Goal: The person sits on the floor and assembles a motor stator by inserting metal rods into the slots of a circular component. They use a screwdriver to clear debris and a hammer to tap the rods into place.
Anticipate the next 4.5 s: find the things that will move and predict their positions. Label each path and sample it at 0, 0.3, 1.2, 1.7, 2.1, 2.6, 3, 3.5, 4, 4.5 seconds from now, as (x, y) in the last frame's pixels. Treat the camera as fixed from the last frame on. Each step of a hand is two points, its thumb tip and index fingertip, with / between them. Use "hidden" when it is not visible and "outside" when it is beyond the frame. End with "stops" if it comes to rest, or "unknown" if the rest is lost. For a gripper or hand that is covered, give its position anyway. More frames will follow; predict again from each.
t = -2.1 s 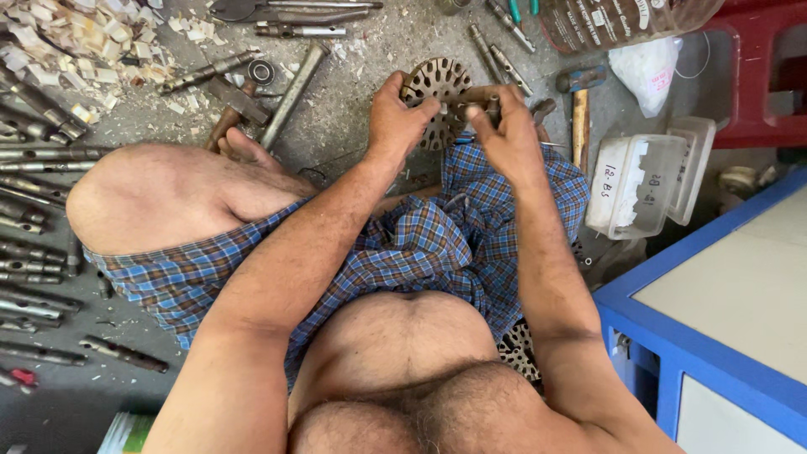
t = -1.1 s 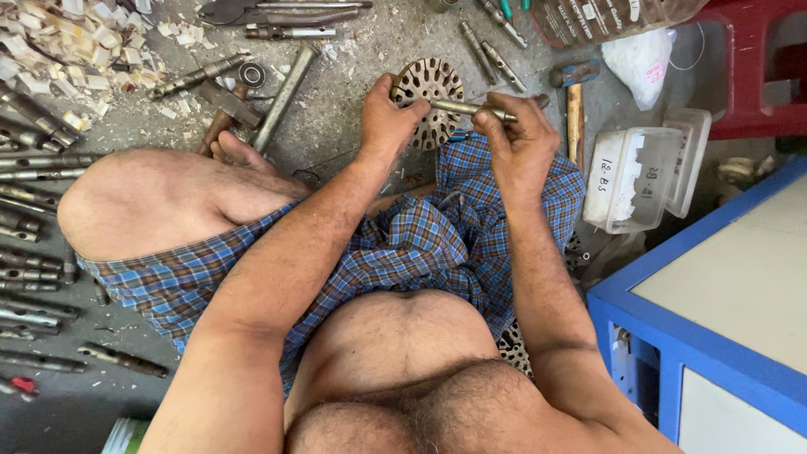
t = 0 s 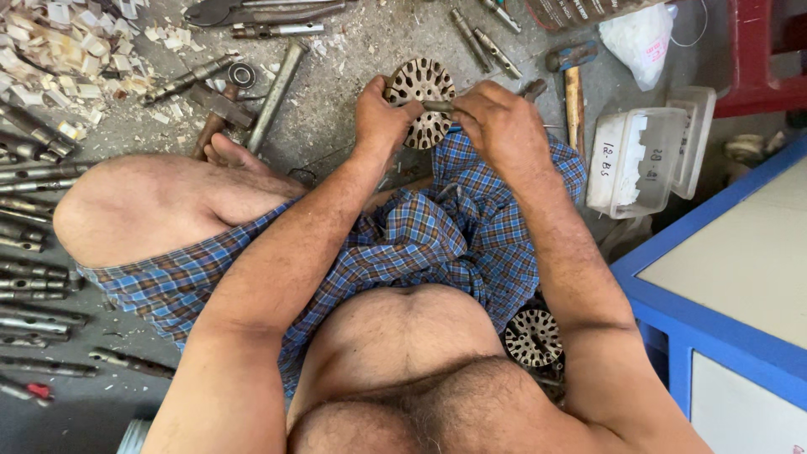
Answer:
round slotted metal stator core: (420, 102) (420, 105) (423, 108) (425, 107) (426, 104) (431, 102) (430, 99) (434, 94) (443, 89) (451, 87)
short steel shaft: (451, 108) (449, 108) (449, 106) (452, 109) (453, 106) (453, 107) (448, 108) (451, 103) (463, 94) (459, 90)
left hand: (418, 107)/(399, 82) (417, 109)/(404, 90) (418, 108)/(409, 88) (423, 106)/(419, 89) (423, 105)/(418, 89) (424, 105)/(418, 89) (422, 102)/(413, 84) (428, 102)/(420, 85) (431, 93)/(429, 78) (439, 87)/(439, 73)
right hand: (453, 118)/(456, 102) (449, 113)/(453, 102) (452, 115)/(448, 93) (449, 118)/(447, 98) (449, 115)/(448, 97) (454, 115)/(451, 94) (456, 119)/(450, 100) (452, 111)/(455, 94) (467, 96)/(479, 64) (478, 83)/(469, 75)

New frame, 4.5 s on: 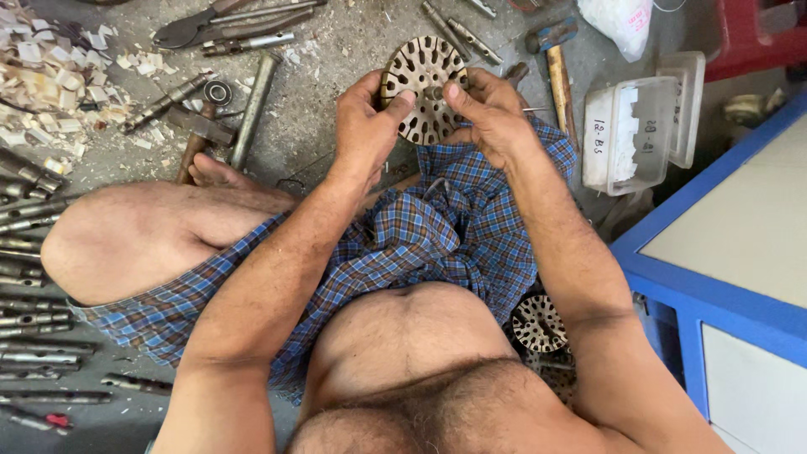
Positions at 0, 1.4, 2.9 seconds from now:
round slotted metal stator core: (425, 90) outside outside
short steel shaft: (432, 93) outside hidden
left hand: (411, 93)/(409, 77) outside (213, 34)/(200, 14)
right hand: (449, 85)/(443, 75) outside (531, 129)/(532, 109)

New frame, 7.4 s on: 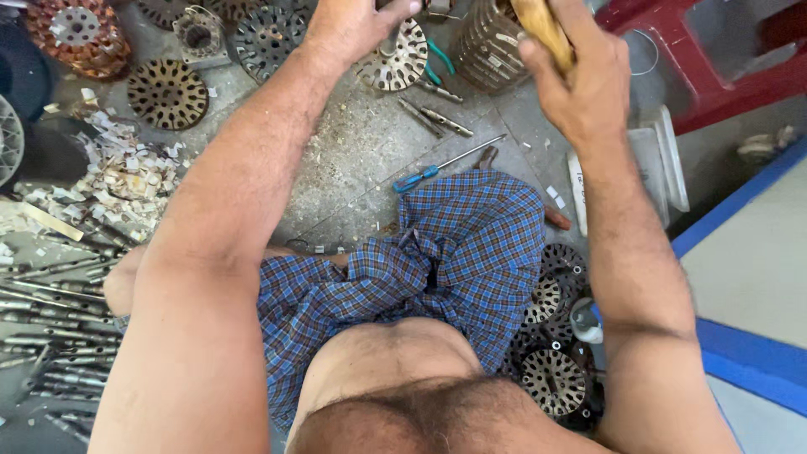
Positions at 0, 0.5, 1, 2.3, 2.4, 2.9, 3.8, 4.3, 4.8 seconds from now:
round slotted metal stator core: (391, 53) (391, 53) (391, 53) (433, 276) (427, 289) (426, 333) (471, 341) (513, 325) (532, 359)
short steel shaft: hidden (403, 69) (403, 69) (443, 303) (442, 314) (450, 356) (464, 340) (505, 334) (516, 370)
blue-headed hammer with wooden handle: (540, 23) (544, 176) hidden (522, 217) (522, 217) (522, 217) (522, 217) hidden hidden
long steel tube: hidden (349, 90) (336, 188) (321, 212) (321, 212) (321, 212) (321, 212) hidden hidden
right hand: (530, 58)/(545, 21) (532, 186)/(541, 157) (448, 148)/(486, 64) (506, 242)/(439, 226) (491, 256)/(443, 232) (468, 306)/(452, 280) (494, 327)/(481, 312) (535, 336)/(537, 314) (554, 366)/(557, 351)

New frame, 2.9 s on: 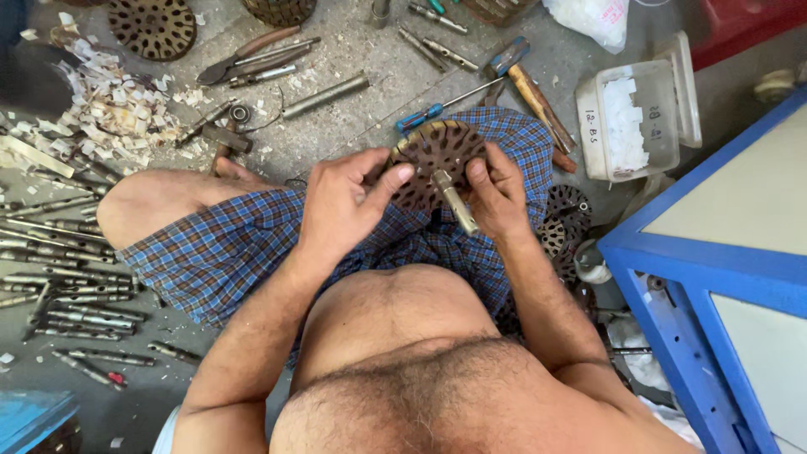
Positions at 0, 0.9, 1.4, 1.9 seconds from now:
round slotted metal stator core: (436, 164) (474, 199) (515, 187) (527, 240)
short steel shaft: (455, 203) (466, 208) (505, 203) (510, 253)
left hand: (406, 173)/(394, 158) (454, 174)/(450, 169) (475, 166)/(477, 156) (362, 52)/(363, 46)
right hand: (474, 164)/(459, 143) (495, 200)/(482, 191) (533, 210)/(536, 192) (546, 250)/(549, 241)

